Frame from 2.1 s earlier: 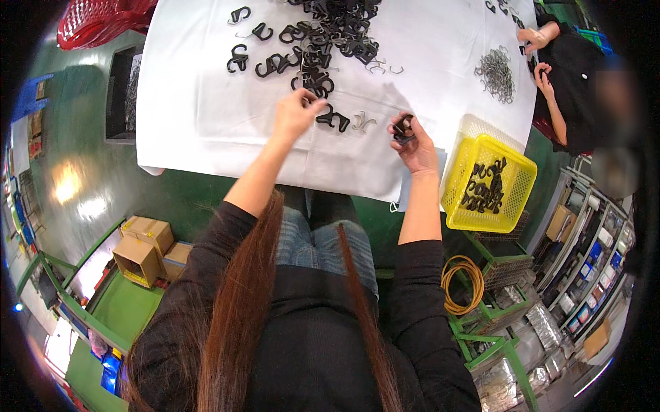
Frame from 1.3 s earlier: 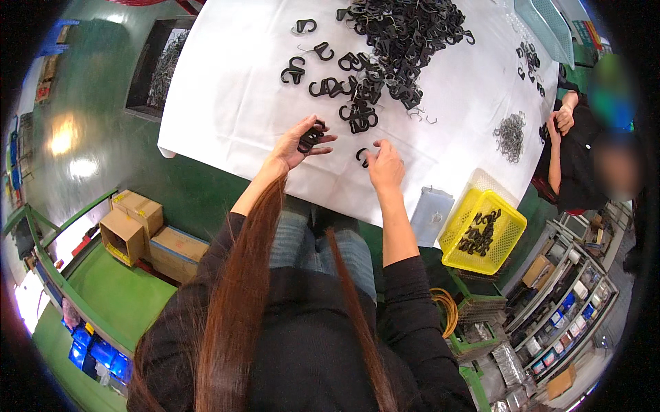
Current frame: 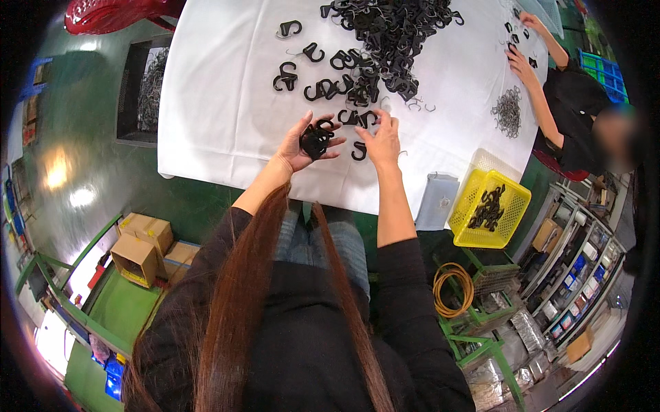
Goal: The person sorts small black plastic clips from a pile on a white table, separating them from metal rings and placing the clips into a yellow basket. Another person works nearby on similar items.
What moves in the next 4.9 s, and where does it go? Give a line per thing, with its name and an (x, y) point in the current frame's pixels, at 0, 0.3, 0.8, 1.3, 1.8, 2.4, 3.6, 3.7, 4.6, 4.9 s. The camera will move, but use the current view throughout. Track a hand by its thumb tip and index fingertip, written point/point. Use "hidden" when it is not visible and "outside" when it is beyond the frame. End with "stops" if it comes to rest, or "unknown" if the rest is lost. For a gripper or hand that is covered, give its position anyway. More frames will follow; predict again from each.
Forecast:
bunch of black plastic clips: (317, 139) (304, 134) (286, 127) (269, 127) (274, 117) (352, 147) hidden hidden hidden hidden
black plastic clip: (359, 151) (359, 151) (359, 151) (359, 151) (359, 151) (393, 163) hidden hidden hidden hidden
left hand: (308, 112)/(332, 116) (297, 108)/(318, 109) (276, 107)/(295, 106) (258, 108)/(275, 105) (262, 96)/(284, 96) (358, 123)/(369, 132) (374, 59)/(368, 59) (371, 58)/(370, 60) (378, 83)/(377, 71) (377, 90)/(377, 91)
right hand: (354, 133)/(370, 118) (370, 130)/(382, 121) (350, 128)/(356, 121) (328, 108)/(340, 96) (293, 114)/(307, 102) (380, 159)/(392, 158) (363, 78)/(376, 65) (364, 82)/(373, 68) (418, 140)/(424, 132) (419, 140)/(424, 131)

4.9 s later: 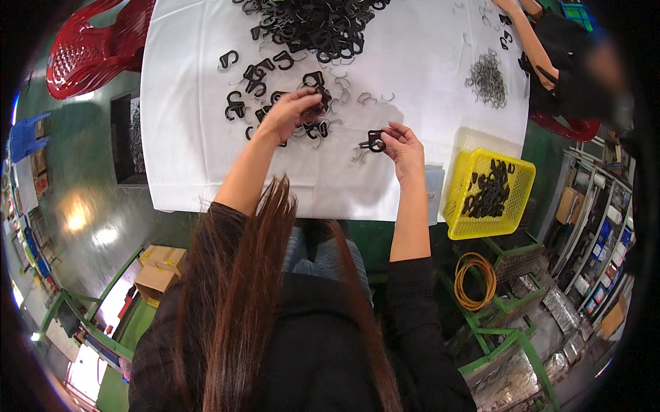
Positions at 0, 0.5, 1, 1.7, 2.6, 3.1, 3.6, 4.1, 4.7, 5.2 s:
bunch of black plastic clips: (313, 103) (279, 135) (247, 109) (247, 116) (218, 120) (210, 117) (240, 103) (232, 116) hidden hidden
bunch of black plastic clips: hidden hidden hidden hidden hidden hidden (266, 71) (324, 91) (501, 202) hidden
left hand: (320, 95)/(325, 95) (271, 116)/(288, 120) (238, 93)/(258, 93) (236, 100)/(254, 100) (205, 108)/(221, 104) (205, 98)/(216, 104) (245, 103)/(237, 105) (244, 107)/(244, 110) (487, 174)/(478, 150) (286, 102)/(275, 86)
right hand: (381, 135)/(388, 124) (318, 84)/(324, 74) (321, 101)/(329, 85) (332, 86)/(332, 81) (281, 79)/(277, 62) (247, 65)/(241, 47) (265, 84)/(269, 61) (315, 96)/(322, 93) (494, 197)/(508, 201) (317, 109)/(323, 91)

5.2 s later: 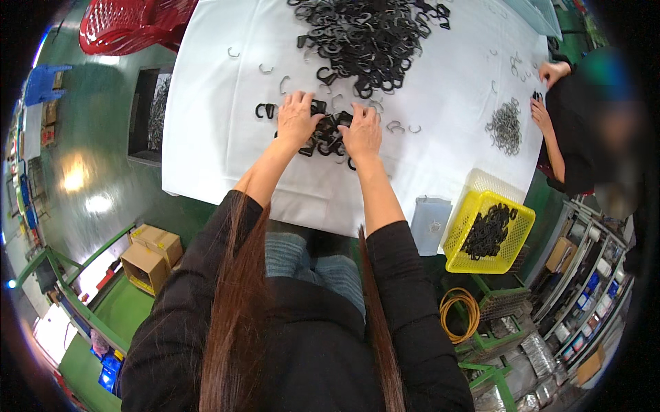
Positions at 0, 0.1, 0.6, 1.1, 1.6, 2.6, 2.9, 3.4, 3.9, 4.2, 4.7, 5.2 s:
bunch of black plastic clips: (317, 107) (315, 107) (273, 100) (277, 110) (268, 120) (225, 128) (258, 137) (281, 137) (239, 151) (299, 163) hidden hidden
bunch of black plastic clips: hidden hidden hidden hidden (369, 125) (314, 128) (308, 140) (301, 159) (270, 163) (347, 178) hidden hidden
left hand: (319, 114)/(312, 96) (318, 111)/(310, 100) (270, 87)/(282, 88) (263, 90)/(282, 98) (280, 117)/(274, 117) (222, 107)/(235, 112) (271, 134)/(265, 130) (282, 139)/(276, 131) (244, 143)/(245, 141) (312, 157)/(313, 154) (492, 226)/(493, 199) (326, 139)/(328, 120)
right hand: (346, 127)/(356, 111) (345, 123)/(354, 111) (327, 85)/(336, 72) (309, 119)/(324, 106) (359, 126)/(364, 118) (296, 115)/(299, 113) (275, 113)/(284, 104) (293, 165)/(302, 156) (270, 165)/(274, 150) (340, 176)/(349, 169) (510, 233)/(513, 240) (348, 143)/(353, 137)

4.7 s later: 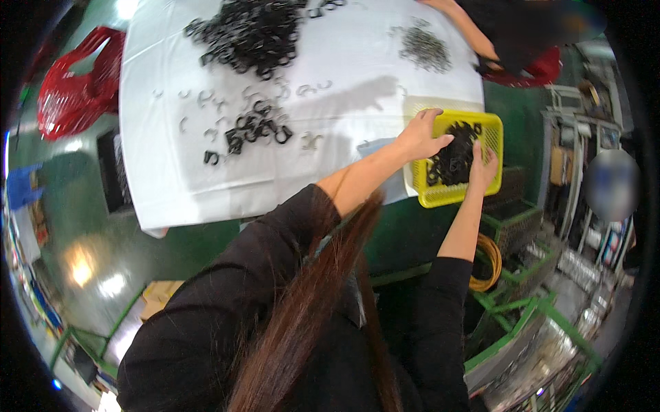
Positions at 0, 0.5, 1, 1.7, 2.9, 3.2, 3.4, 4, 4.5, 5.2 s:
bunch of black plastic clips: hidden hidden (212, 127) (240, 113) (188, 132) (183, 154) (202, 146) (196, 160) hidden hidden
bunch of black plastic clips: hidden hidden hidden hidden (291, 142) (284, 147) (257, 151) (277, 145) (312, 161) hidden
left hand: (442, 137)/(431, 112) (253, 130)/(247, 112) (212, 123)/(213, 119) (248, 112)/(243, 115) (196, 124)/(198, 124) (177, 135)/(186, 137) (205, 133)/(206, 134) (201, 158)/(198, 155) (217, 160)/(210, 158) (440, 133)/(422, 100)
right hand: (473, 141)/(484, 149) (275, 125)/(277, 119) (268, 109)/(275, 96) (303, 116)/(313, 115) (288, 145)/(299, 137) (277, 140)/(277, 138) (250, 150)/(255, 142) (270, 144)/(277, 142) (306, 155)/(311, 155) (470, 146)/(488, 151)

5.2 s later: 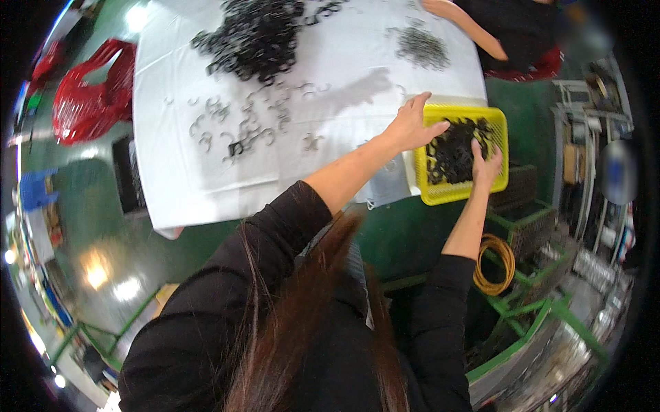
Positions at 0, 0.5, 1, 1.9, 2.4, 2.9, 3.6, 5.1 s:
black plastic clip: (236, 148) (234, 149) (293, 142) hidden hidden hidden hidden hidden
bunch of metal rings: (247, 118) (247, 118) (247, 118) (253, 125) (209, 134) (212, 129) (211, 138) hidden
left hand: (437, 127)/(417, 96) (241, 151)/(226, 150) (292, 148)/(289, 140) (330, 97)/(327, 77) (255, 144)/(251, 125) (229, 92)/(219, 78) (259, 162)/(262, 143) (220, 34)/(220, 27)
right hand: (472, 140)/(491, 146) (364, 153)/(375, 138) (311, 146)/(316, 133) (439, 182)/(441, 178) (442, 180)/(443, 177) (439, 186)/(448, 180) (376, 199)/(383, 195) (287, 109)/(290, 100)

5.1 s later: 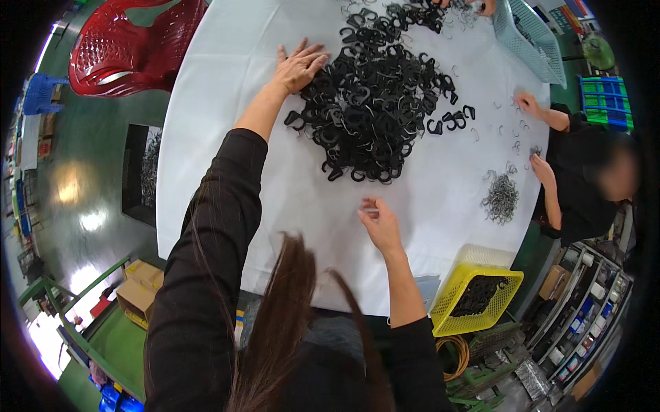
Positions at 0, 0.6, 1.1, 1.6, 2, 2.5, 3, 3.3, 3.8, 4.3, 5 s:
tangled bunch of clips and rings: (325, 98) (358, 199) (357, 216) hidden hidden hidden hidden hidden hidden hidden hidden
black plastic clip: hidden hidden (436, 203) (436, 203) (424, 216) (431, 251) hidden hidden hidden hidden hidden
bunch of black plastic clips: hidden hidden hidden hidden hidden (348, 213) (344, 226) (340, 231) (307, 206) (321, 167) (267, 222)
left hand: (322, 64)/(324, 51) (353, 180)/(354, 167) (309, 171)/(309, 172) (380, 206)/(386, 195) (391, 207)/(391, 199) (354, 214)/(354, 212) (343, 216)/(350, 217) (327, 213)/(339, 219) (315, 190)/(313, 194) (327, 175)/(321, 162) (250, 205)/(276, 201)
right hand: (362, 213)/(368, 200) (366, 193)/(373, 180) (411, 249)/(418, 242) (420, 230)/(428, 222) (412, 213)/(419, 210) (429, 245)/(433, 240) (398, 241)/(401, 232) (356, 243)/(358, 232) (358, 199)/(371, 193) (354, 207)/(370, 194) (291, 192)/(305, 176)

